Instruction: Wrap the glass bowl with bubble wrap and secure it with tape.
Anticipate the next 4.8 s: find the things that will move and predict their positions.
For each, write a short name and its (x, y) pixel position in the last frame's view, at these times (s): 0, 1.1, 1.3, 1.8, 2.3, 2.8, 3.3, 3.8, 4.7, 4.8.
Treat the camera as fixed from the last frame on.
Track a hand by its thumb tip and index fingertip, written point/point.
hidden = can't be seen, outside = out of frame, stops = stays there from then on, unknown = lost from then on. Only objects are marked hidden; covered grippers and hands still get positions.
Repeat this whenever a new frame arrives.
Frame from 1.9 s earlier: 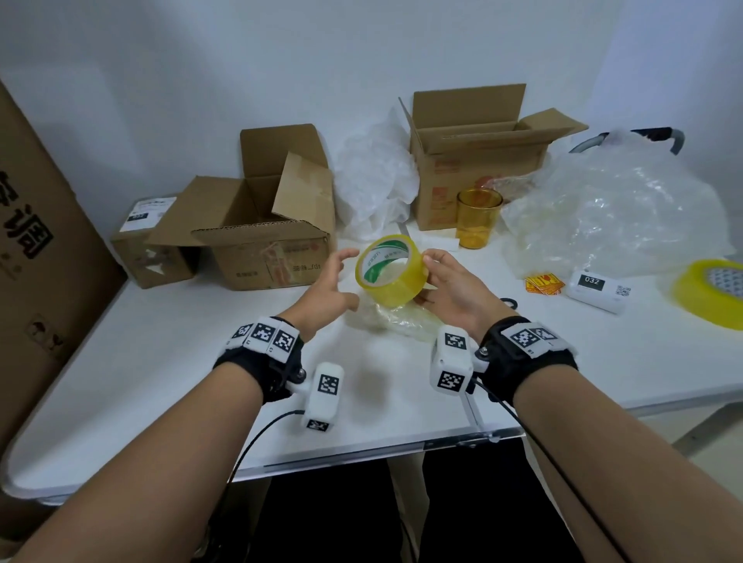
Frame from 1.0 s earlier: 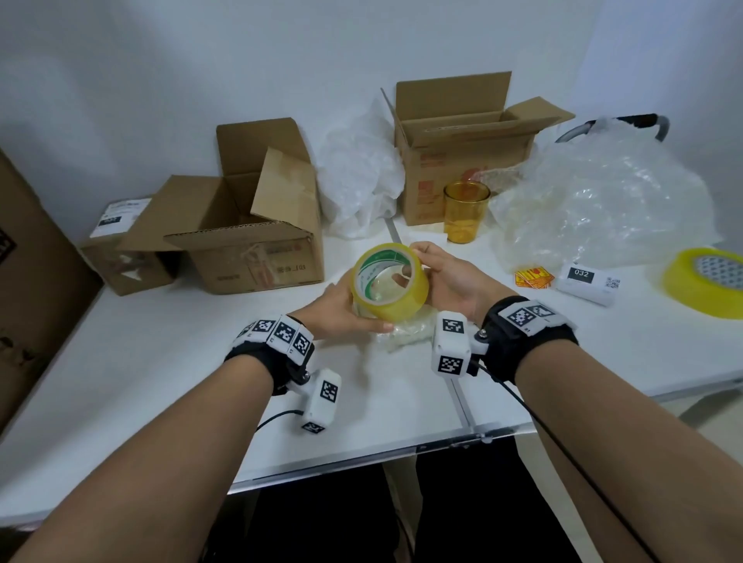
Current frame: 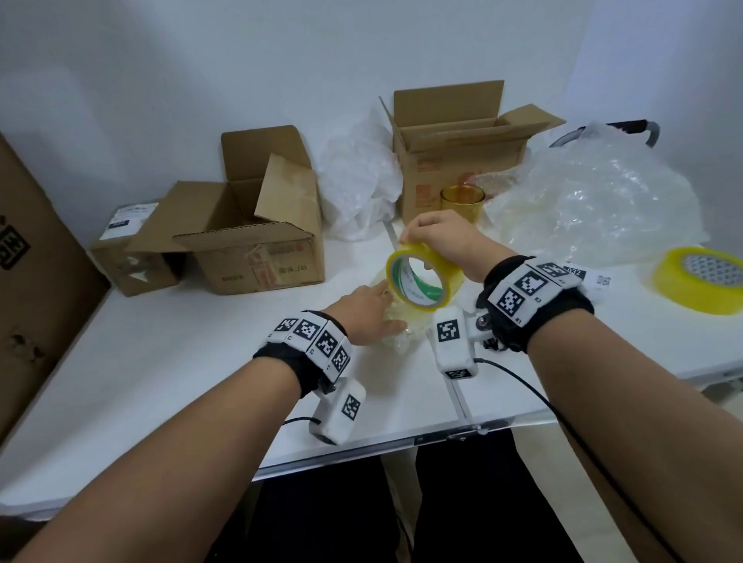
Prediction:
yellow tape roll with green-and-white core: (424, 276) (406, 292) (408, 292) (406, 283) (407, 290) (409, 289) (403, 289) (400, 291) stops
left hand: (406, 323)/(393, 300) (388, 257)/(382, 258) (387, 258)/(378, 261) (379, 260)/(387, 267) (377, 279)/(384, 283) (370, 282)/(374, 280) (344, 261)/(338, 264) (346, 265)/(334, 265) (355, 291)/(350, 298) (360, 296)/(359, 306)
right hand: (404, 235)/(402, 242) (392, 248)/(386, 260) (393, 248)/(387, 261) (415, 242)/(411, 277) (405, 244)/(426, 268) (417, 244)/(422, 272) (402, 244)/(424, 266) (395, 245)/(405, 273) (394, 250)/(404, 269) (404, 256)/(405, 249)

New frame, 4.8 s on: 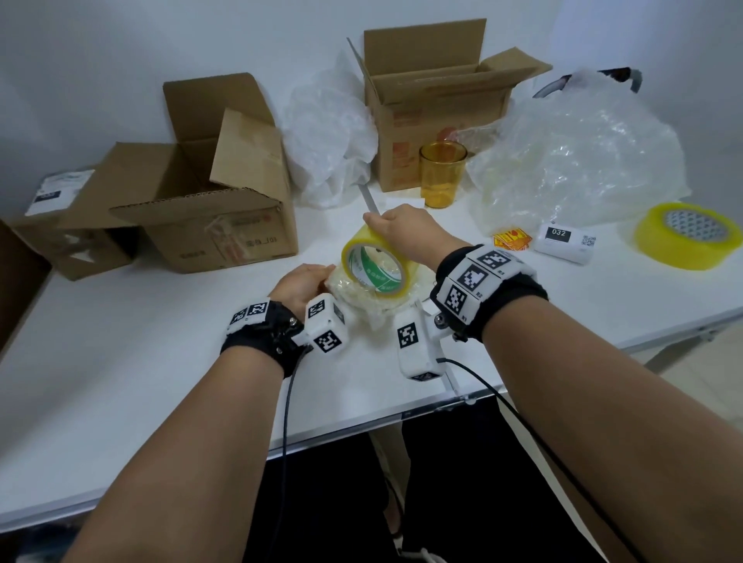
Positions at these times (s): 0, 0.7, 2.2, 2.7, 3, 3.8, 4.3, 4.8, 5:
yellow tape roll with green-and-white core: (377, 265) (378, 264) (365, 259) (402, 295) (418, 331) (413, 297) (405, 276) (380, 268) (378, 276)
bubble-wrapped glass bowl: (377, 296) (379, 295) (369, 282) (361, 266) (371, 267) (372, 250) (361, 241) (358, 223) (358, 228)
left hand: (337, 268)/(337, 279) (355, 288)/(350, 253) (358, 302)/(333, 245) (356, 304)/(336, 248) (355, 303)/(338, 253) (367, 282)/(353, 236) (356, 258)/(344, 227) (341, 241)/(339, 218) (331, 241)/(338, 222)
right hand: (383, 223)/(384, 215) (370, 213)/(387, 242) (358, 220)/(361, 246) (371, 251)/(382, 272) (384, 281)/(407, 312) (394, 249)/(403, 271) (385, 243)/(398, 250) (368, 238)/(371, 247) (367, 245)/(369, 254)

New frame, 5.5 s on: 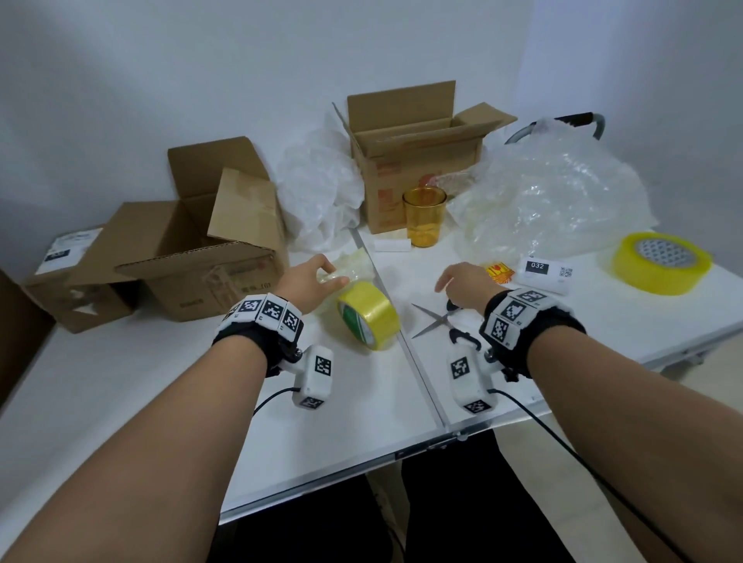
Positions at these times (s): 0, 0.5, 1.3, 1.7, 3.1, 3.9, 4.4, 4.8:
yellow tape roll with green-and-white core: (368, 315) (368, 315) (368, 315) (368, 315) (286, 342) (269, 365) stops
bubble-wrapped glass bowl: (348, 272) (350, 273) (348, 281) (328, 282) (321, 287) stops
black-and-white handled scissors: (442, 320) (445, 321) (354, 224) (317, 257) (298, 289) (300, 284) (302, 286) (329, 338)
left hand: (346, 277)/(330, 275) (347, 279)/(332, 277) (347, 292)/(341, 278) (334, 298)/(330, 262) (302, 297)/(295, 325) (296, 323)/(284, 331) (297, 322)/(290, 330) (297, 325)/(286, 338)
right hand: (453, 287)/(440, 290) (465, 328)/(450, 310) (363, 257)/(356, 233) (347, 277)/(334, 263) (320, 296)/(321, 281) (323, 294)/(322, 278) (300, 281)/(313, 292) (339, 335)/(357, 347)

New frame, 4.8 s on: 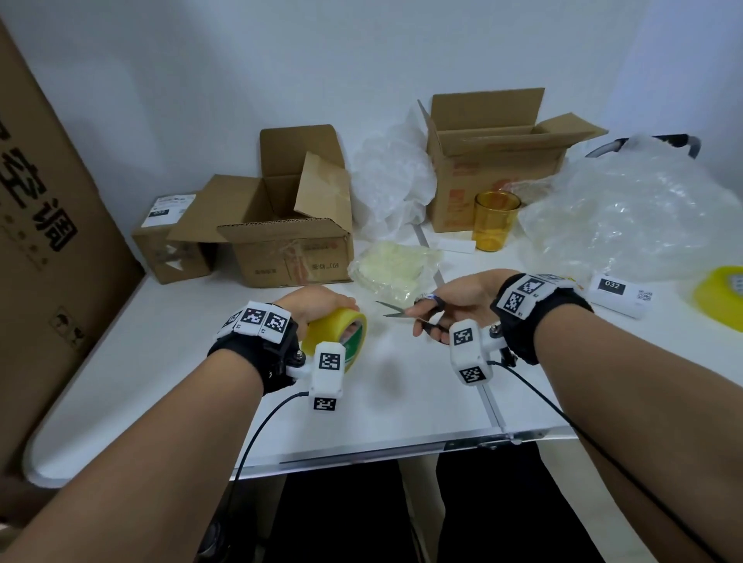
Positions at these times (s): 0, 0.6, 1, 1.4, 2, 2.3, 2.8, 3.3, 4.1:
yellow tape roll with green-and-white core: (337, 337) (336, 338) (336, 337) (332, 337) (318, 319) (343, 313) (369, 296) (446, 266) (516, 266)
black-and-white handled scissors: (414, 315) (393, 308) (398, 309) (398, 317) (412, 316) (415, 318) (426, 325) (419, 323) (419, 323)
left hand: (365, 305)/(347, 317) (366, 305)/(349, 317) (368, 305)/(349, 314) (357, 307)/(344, 310) (341, 290)/(349, 285) (358, 284)/(362, 250) (377, 262)/(383, 246) (454, 238)/(456, 233) (405, 239)/(424, 235)
right hand: (407, 320)/(421, 334) (383, 313)/(392, 328) (384, 321)/(394, 327) (389, 331)/(399, 332) (414, 338)/(422, 325) (428, 342)/(417, 308) (446, 314)/(454, 320) (473, 214)/(450, 254) (522, 270)/(519, 277)

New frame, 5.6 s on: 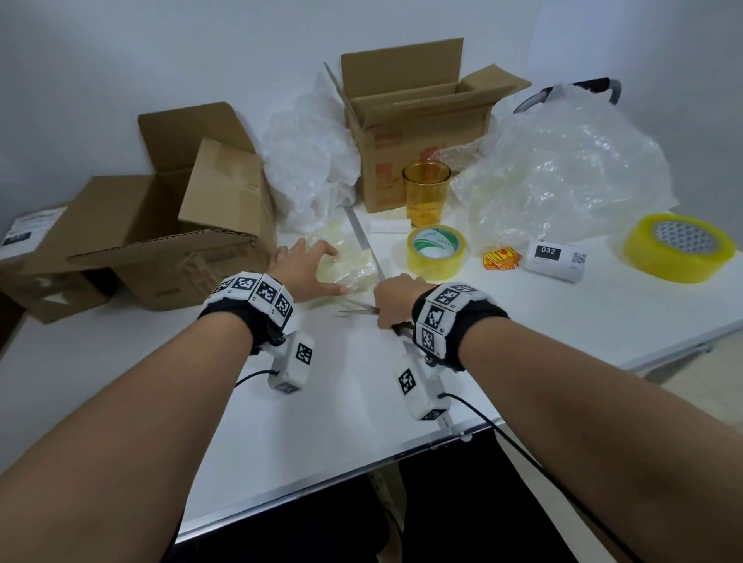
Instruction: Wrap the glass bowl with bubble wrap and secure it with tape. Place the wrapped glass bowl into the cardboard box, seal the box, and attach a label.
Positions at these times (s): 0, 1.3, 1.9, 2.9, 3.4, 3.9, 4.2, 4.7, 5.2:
bubble-wrapped glass bowl: (342, 261) (333, 264) (328, 276) (310, 209) (300, 121) (308, 157) (314, 190) (284, 184) (301, 248)
open brown cardboard box with old tape marks: (175, 233) (175, 233) (175, 233) (175, 237) (217, 253) (241, 256) (248, 256) (267, 268) (272, 295)
left hand: (347, 291)/(331, 258) (326, 304)/(334, 260) (335, 284)/(312, 238) (103, 264)/(130, 237) (236, 258)/(252, 246) (203, 249)/(241, 239) (190, 297)/(222, 249) (278, 309)/(274, 282) (311, 331)/(308, 298)
right hand: (388, 318)/(389, 313) (355, 303)/(353, 307) (354, 256)/(364, 265) (333, 199)/(345, 210) (339, 125)/(366, 148) (347, 151)/(372, 168) (351, 177)/(373, 198) (352, 179)/(367, 183) (356, 223)/(370, 234)

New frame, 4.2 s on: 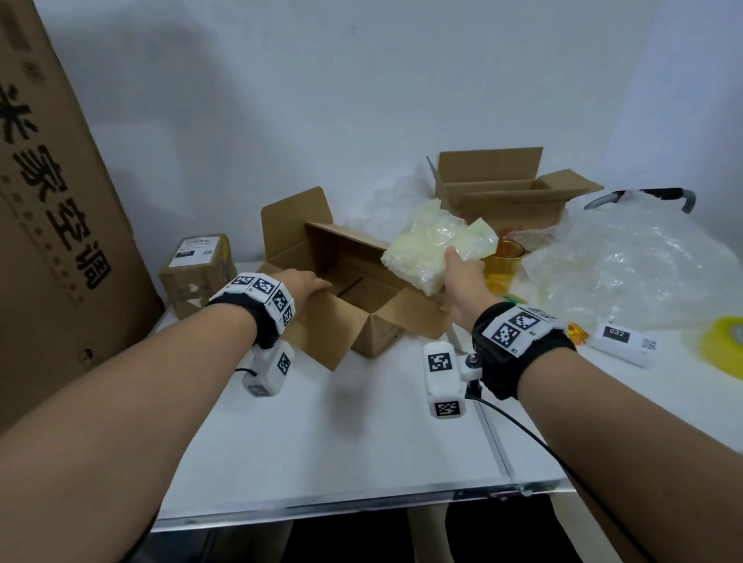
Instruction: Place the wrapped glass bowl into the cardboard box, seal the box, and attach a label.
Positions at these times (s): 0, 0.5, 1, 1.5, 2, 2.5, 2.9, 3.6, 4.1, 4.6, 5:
bubble-wrapped glass bowl: (437, 246) (430, 239) (433, 280) (436, 281) (392, 253) (344, 290) (346, 294) (357, 307) stops
open brown cardboard box with old tape marks: (345, 293) (360, 304) (364, 327) (376, 320) (367, 303) (364, 310) (366, 311) (368, 321) (342, 318) stops
left hand: (300, 315)/(329, 283) (368, 337)/(367, 315) (397, 358)/(395, 332) (321, 283)/(324, 259) (290, 291)/(307, 238) (275, 301)/(291, 254) (277, 301)/(294, 259) (357, 367)/(352, 341) (329, 360)/(327, 345) (330, 368)/(323, 346) (374, 230)/(371, 237)
right hand: (447, 243)/(458, 261) (449, 243)/(457, 249) (446, 278)/(453, 289) (433, 286)/(445, 275) (407, 251)/(424, 251) (378, 298)/(379, 286) (371, 278)/(378, 279) (445, 317)/(457, 312) (429, 318)/(427, 316) (422, 321)/(419, 322) (452, 248)/(452, 255)

